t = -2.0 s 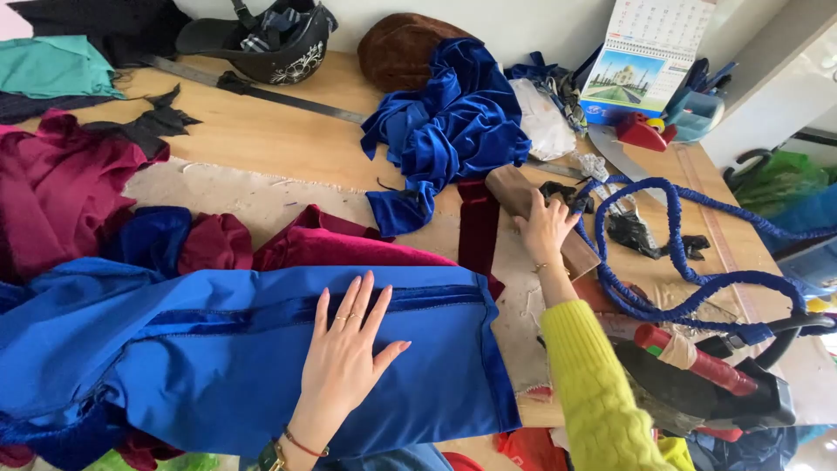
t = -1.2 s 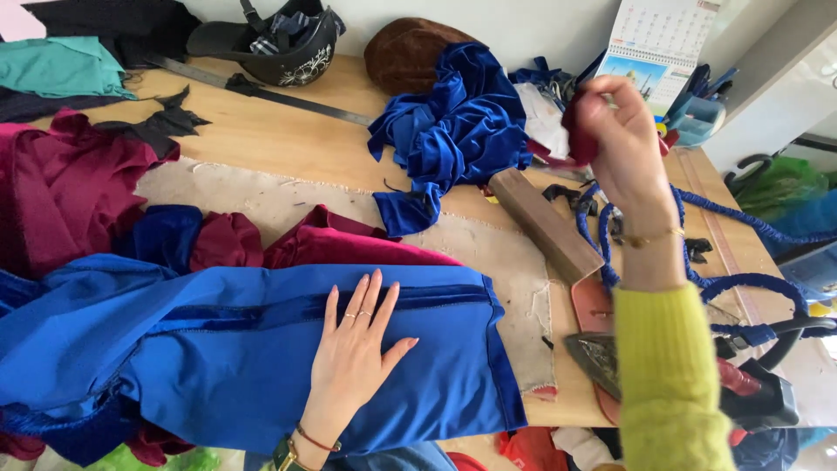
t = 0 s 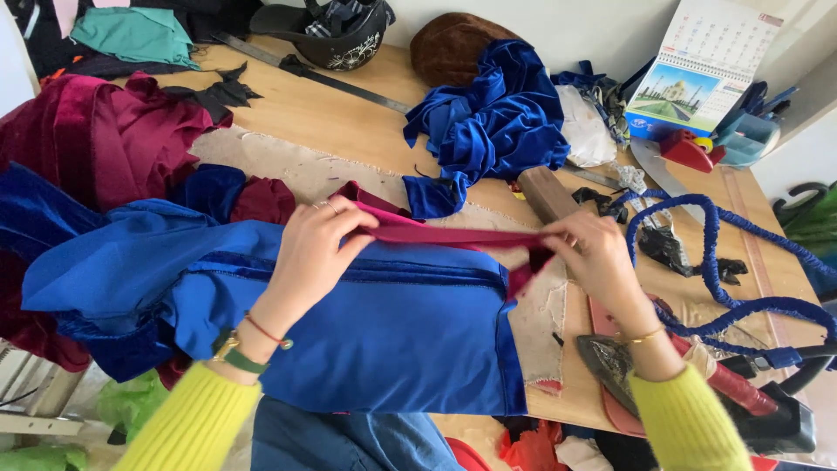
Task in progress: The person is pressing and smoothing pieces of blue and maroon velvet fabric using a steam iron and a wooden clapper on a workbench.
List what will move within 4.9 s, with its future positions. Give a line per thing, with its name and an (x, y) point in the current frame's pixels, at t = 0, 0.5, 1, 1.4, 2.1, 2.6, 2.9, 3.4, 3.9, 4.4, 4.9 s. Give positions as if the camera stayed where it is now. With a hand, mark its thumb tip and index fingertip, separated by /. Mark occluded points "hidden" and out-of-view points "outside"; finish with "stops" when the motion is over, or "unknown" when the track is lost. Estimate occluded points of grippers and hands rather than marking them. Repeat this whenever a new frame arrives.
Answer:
maroon velvet strip: (458, 238) (434, 282) (431, 279) (329, 277) stops
steam iron with red handle: (706, 392) (706, 392) (706, 392) (677, 390) (501, 312) (378, 265) (436, 278) (405, 275) (395, 272) (449, 281) (459, 284)
left hand: (373, 237)/(374, 227) (376, 303)/(382, 285) (390, 322)/(372, 267) (452, 324)/(439, 269) (339, 321)/(311, 273) (324, 314)/(285, 272) (323, 312)/(291, 272) (317, 312)/(286, 273) (300, 333)/(278, 302) (327, 327)/(307, 295) (351, 321)/(329, 288)
right hand: (543, 242)/(542, 232) (496, 311)/(496, 278) (499, 328)/(497, 284) (654, 367)/(678, 306) (484, 293)/(496, 269) (355, 248)/(388, 228) (419, 260)/(441, 231) (394, 260)/(412, 221) (374, 255)/(408, 242) (422, 272)/(451, 245) (427, 268)/(445, 231)

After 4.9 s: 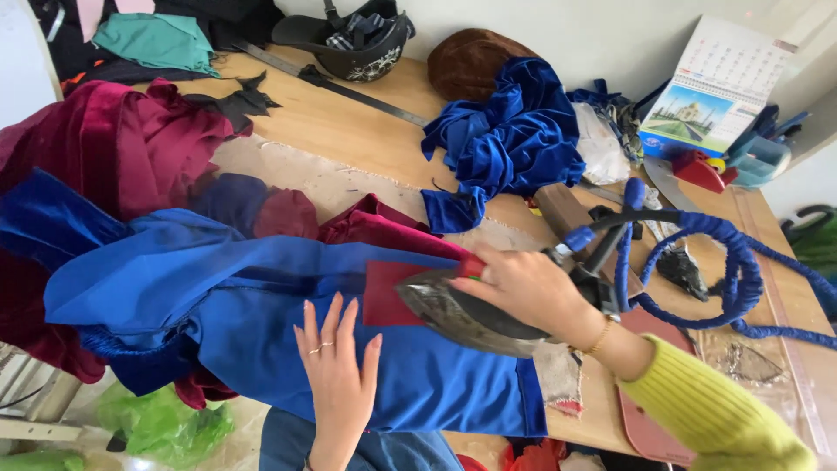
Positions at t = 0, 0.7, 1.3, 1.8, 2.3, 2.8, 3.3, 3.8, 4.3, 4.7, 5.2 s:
maroon velvet strip: (385, 294) (385, 294) (509, 305) (559, 296) (556, 275) stops
blue velvet trousers: (268, 317) (268, 317) (268, 317) (282, 320) (290, 321) (322, 337) (322, 309) (317, 325) (311, 326) (279, 391) (369, 308)
steam iron with red handle: (497, 307) (699, 396) (710, 391) stops
left hand: (377, 338)/(356, 305) (387, 309)/(372, 287) (510, 339)/(507, 327) (399, 257)/(392, 243) (410, 278)/(406, 271) (367, 317)/(355, 282) (289, 252)/(291, 241) (307, 276)/(310, 260) (194, 320)/(192, 306) outside (348, 181)/(330, 184)
right hand: (456, 287)/(472, 250) (685, 338)/(696, 357) (582, 349)/(588, 307) (563, 263)/(568, 220) (520, 284)/(519, 278) (575, 290)/(577, 284) (612, 256)/(614, 245) (431, 292)/(426, 266) (557, 330)/(548, 321) (587, 405)/(577, 398) (524, 308)/(522, 318)

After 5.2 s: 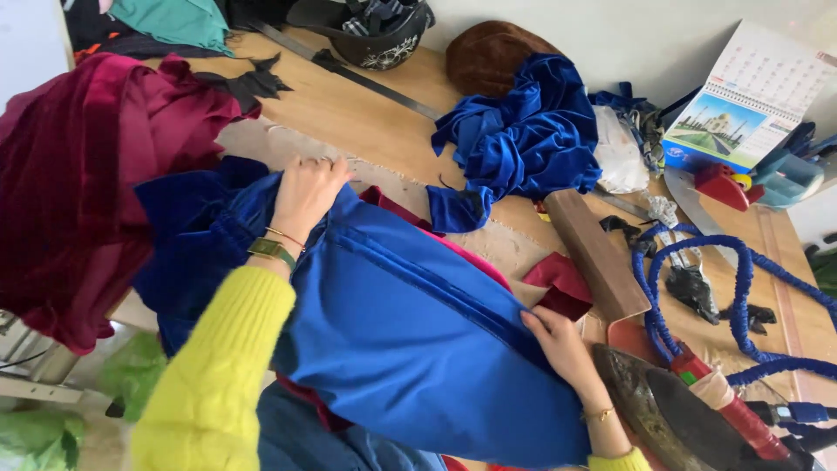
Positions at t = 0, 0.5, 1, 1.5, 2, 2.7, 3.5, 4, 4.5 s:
maroon velvet strip: (560, 284) (560, 284) (560, 284) (560, 294) (572, 353) (476, 386) (400, 398) (410, 368) (439, 287)
blue velvet trousers: (360, 307) (343, 315) stops
left hand: (352, 173)/(333, 175) (406, 231)/(405, 219) (395, 268)/(387, 222) (463, 353)/(470, 302) (521, 387)/(521, 291) (473, 389)/(464, 378) (441, 362)/(420, 361) (368, 319)/(353, 321) (373, 237)/(371, 195)
right hand: (524, 316)/(521, 327) (488, 336)/(488, 291) (498, 376)/(494, 321) (561, 317)/(562, 317) (639, 318)/(621, 344) (460, 401)/(458, 357) (411, 397)/(425, 344) (498, 422)/(488, 410) (531, 326)/(522, 318)

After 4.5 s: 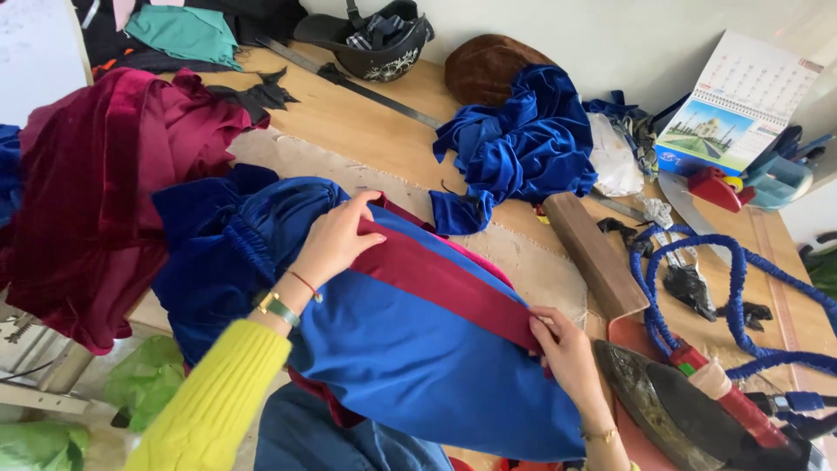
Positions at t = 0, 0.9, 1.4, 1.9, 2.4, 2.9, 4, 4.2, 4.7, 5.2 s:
steam iron with red handle: (700, 412) (700, 412) (689, 412) (596, 394) (401, 273) (406, 256) (382, 241) (406, 255) (468, 295) (409, 249)
left hand: (381, 237)/(379, 197) (388, 282)/(382, 239) (392, 309)/(385, 264) (371, 380)/(368, 338) (367, 397)/(361, 365) (381, 398)/(372, 365) (381, 408)/(375, 383) (377, 408)/(371, 383) (378, 407)/(377, 388) (391, 411)/(391, 391)
right hand: (534, 321)/(525, 314) (546, 384)/(560, 327) (690, 382)/(704, 352) (632, 337)/(634, 310) (423, 250)/(451, 243) (407, 228)/(440, 231) (365, 207)/(397, 201) (395, 228)/(428, 226) (459, 277)/(493, 257) (375, 214)/(411, 206)

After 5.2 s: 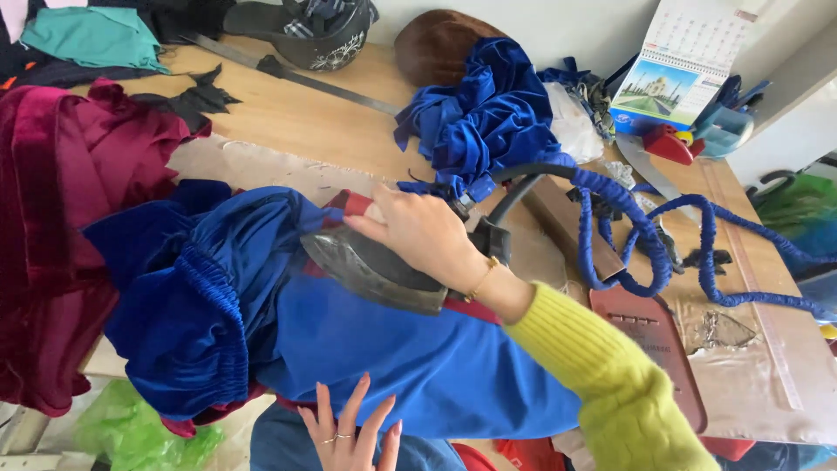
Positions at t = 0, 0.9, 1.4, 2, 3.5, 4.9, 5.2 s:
maroon velvet strip: (468, 310) (468, 310) (428, 275) (535, 195) (512, 253) (466, 216) (470, 218)
blue velvet trousers: (320, 321) (320, 321) (320, 321) (320, 321) (324, 366) (364, 298) (364, 298)
steam iron with red handle: (395, 259) (623, 362) (682, 371) (679, 367) (697, 368) stops
left hand: (395, 419)/(392, 399) (348, 305)/(337, 280) (332, 242)/(319, 236) (530, 136)/(527, 91) (264, 264)/(233, 234) (444, 313)/(425, 264) (439, 311)/(424, 265)
right hand: (350, 221)/(386, 206) (625, 309)/(620, 304) (690, 316)/(687, 323) (695, 314)/(710, 303) (556, 420)/(556, 421) (460, 235)/(467, 220) (485, 227)/(487, 221)

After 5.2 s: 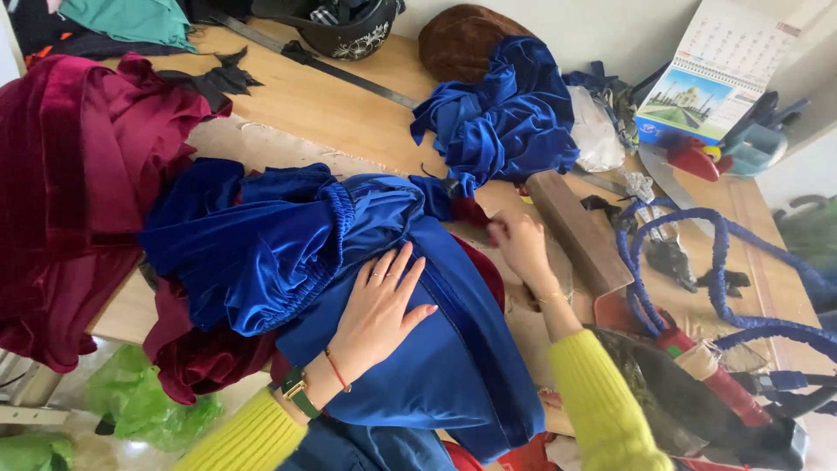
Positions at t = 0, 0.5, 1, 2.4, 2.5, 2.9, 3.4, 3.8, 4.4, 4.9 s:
maroon velvet strip: (475, 216) (499, 387) (469, 307) (436, 397) (435, 386) (471, 293) (441, 255) (451, 260) stops
steam iron with red handle: (693, 392) (693, 392) (693, 392) (693, 392) (693, 392) (693, 392) (693, 392) (678, 386) (624, 361) (449, 261)
left hand: (434, 306)/(423, 259) (484, 370)/(482, 370) (417, 304)/(409, 315) (455, 361)/(442, 362) (452, 348)/(440, 351) (425, 270)/(417, 272) (437, 286)/(422, 244) (441, 294)/(420, 240) (328, 357)/(316, 312) (337, 353)/(320, 311)
right hand: (491, 227)/(494, 221) (504, 382)/(490, 349) (508, 272)/(493, 281) (475, 307)/(453, 281) (452, 368)/(434, 306) (520, 292)/(520, 291) (459, 262)/(451, 233) (657, 372)/(699, 320) (638, 315)/(650, 292) (438, 248)/(459, 218)

